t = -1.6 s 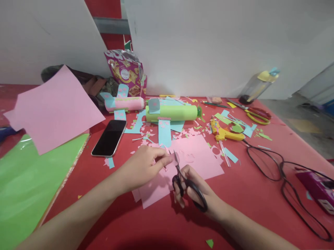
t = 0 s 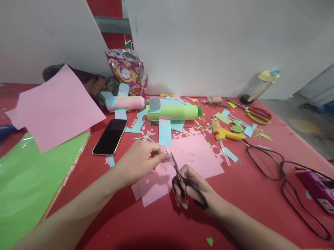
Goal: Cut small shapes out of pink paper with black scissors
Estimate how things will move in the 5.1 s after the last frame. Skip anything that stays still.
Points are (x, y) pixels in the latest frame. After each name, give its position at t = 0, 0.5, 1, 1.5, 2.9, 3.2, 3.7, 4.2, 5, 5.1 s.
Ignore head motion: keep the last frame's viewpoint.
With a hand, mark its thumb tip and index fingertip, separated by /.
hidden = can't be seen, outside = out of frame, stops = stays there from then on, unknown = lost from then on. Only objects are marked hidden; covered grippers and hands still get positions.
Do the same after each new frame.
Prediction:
small pink paper piece: (170, 156) (174, 155) (178, 161) (178, 161) (176, 156) (174, 154) (174, 154) (172, 151) (175, 155) (175, 155)
left hand: (172, 154)/(159, 167) (174, 157)/(164, 172) (178, 159)/(167, 177) (178, 159)/(169, 176) (172, 156)/(170, 166) (170, 154)/(167, 164) (170, 155)/(167, 165) (170, 150)/(166, 160) (174, 156)/(167, 168) (173, 155)/(167, 166)

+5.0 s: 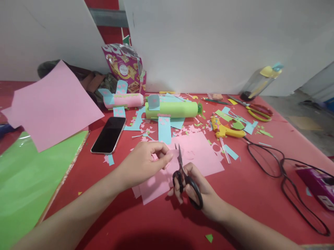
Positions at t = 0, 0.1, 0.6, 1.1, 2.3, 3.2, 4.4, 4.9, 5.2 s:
black scissors: (183, 173) (182, 173) (181, 174) (181, 175) (180, 176) (178, 181) (181, 177) (183, 173) (183, 173)
small pink paper piece: (175, 153) (174, 153) (173, 151) (172, 150) (171, 150) (168, 151) (172, 155) (175, 156) (175, 157)
left hand: (173, 155)/(167, 166) (172, 153)/(166, 164) (172, 150)/(166, 159) (171, 149)/(165, 159) (171, 149)/(163, 161) (170, 152)/(163, 163) (174, 154)/(169, 165) (176, 159)/(167, 168) (175, 160)/(169, 169)
right hand: (187, 186)/(187, 182) (187, 186)/(186, 181) (186, 187)/(187, 183) (184, 188)/(186, 183) (183, 187)/(185, 182) (181, 192)/(183, 185) (188, 191)/(186, 184) (189, 186)/(187, 183) (189, 186)/(188, 183)

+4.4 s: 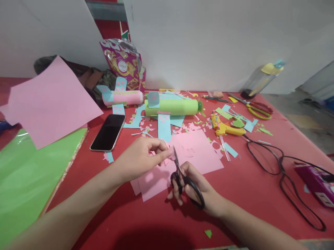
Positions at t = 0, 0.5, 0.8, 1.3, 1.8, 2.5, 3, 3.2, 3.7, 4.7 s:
small pink paper piece: (172, 152) (175, 153) (175, 154) (175, 154) (176, 157) (179, 156) (178, 155) (179, 154) (179, 155) (174, 151)
left hand: (174, 151)/(168, 162) (176, 157)/(167, 165) (175, 157)/(169, 167) (174, 153)/(167, 169) (174, 158)/(169, 172) (180, 157)/(171, 173) (177, 154)/(175, 169) (177, 155)/(172, 171) (176, 157)/(169, 172) (169, 151)/(166, 162)
right hand: (187, 188)/(185, 181) (189, 183)/(187, 180) (189, 183)/(187, 180) (189, 185)/(188, 180) (189, 183)/(186, 179) (190, 181)/(187, 180) (189, 183)/(186, 180) (190, 182)/(186, 180) (191, 182)/(186, 180) (188, 184)/(184, 181)

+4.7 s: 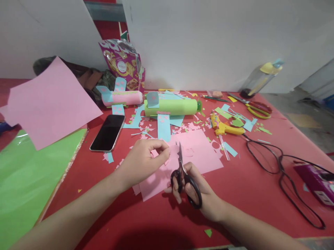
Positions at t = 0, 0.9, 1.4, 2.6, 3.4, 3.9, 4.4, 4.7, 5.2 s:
left hand: (168, 151)/(166, 162) (170, 154)/(167, 165) (168, 153)/(165, 163) (168, 154)/(165, 163) (164, 156)/(160, 162) (170, 153)/(163, 161) (167, 149)/(162, 157) (170, 152)/(164, 162) (170, 155)/(161, 166)
right hand: (187, 183)/(184, 181) (188, 183)/(185, 179) (186, 184)/(184, 180) (183, 185)/(184, 181) (182, 188)/(184, 182) (183, 186)/(184, 181) (182, 188)/(184, 183) stops

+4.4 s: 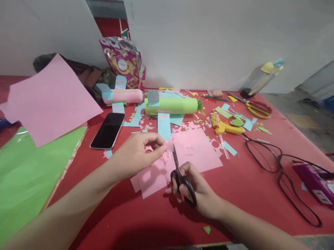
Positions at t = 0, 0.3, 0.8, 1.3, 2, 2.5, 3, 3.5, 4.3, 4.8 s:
black scissors: (178, 173) (179, 172) (178, 173) (178, 175) (177, 177) (176, 176) (175, 178) (174, 179) (175, 179) (177, 176)
small pink paper piece: (170, 147) (170, 148) (169, 150) (168, 149) (169, 148) (169, 149) (165, 150) (164, 152) (166, 152) (169, 151)
left hand: (167, 147)/(162, 154) (170, 150)/(164, 160) (170, 153)/(161, 163) (167, 151)/(161, 160) (166, 148)/(162, 157) (167, 150)/(162, 159) (165, 151)/(160, 160) (163, 153)/(158, 162) (163, 152)/(159, 162) (166, 152)/(162, 161)
right hand: (182, 185)/(184, 180) (181, 184)/(184, 179) (180, 186)/(182, 180) (180, 187)/(183, 181) (178, 189)/(181, 182) (179, 189)/(181, 181) (176, 190)/(179, 183) (175, 191)/(179, 185) (176, 192)/(180, 183) (179, 189)/(181, 182)

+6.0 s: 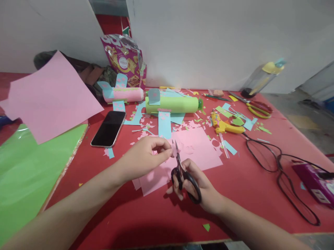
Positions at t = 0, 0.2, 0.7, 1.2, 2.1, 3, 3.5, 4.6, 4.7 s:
small pink paper piece: (174, 149) (175, 150) (178, 151) (179, 152) (179, 153) (179, 152) (181, 154) (177, 150) (177, 149)
left hand: (172, 151)/(168, 161) (173, 151)/(171, 160) (178, 153)/(173, 166) (179, 154)/(173, 168) (179, 158)/(176, 171) (175, 154)/(175, 166) (177, 157)/(177, 168) (172, 147)/(170, 158) (173, 146)/(170, 157)

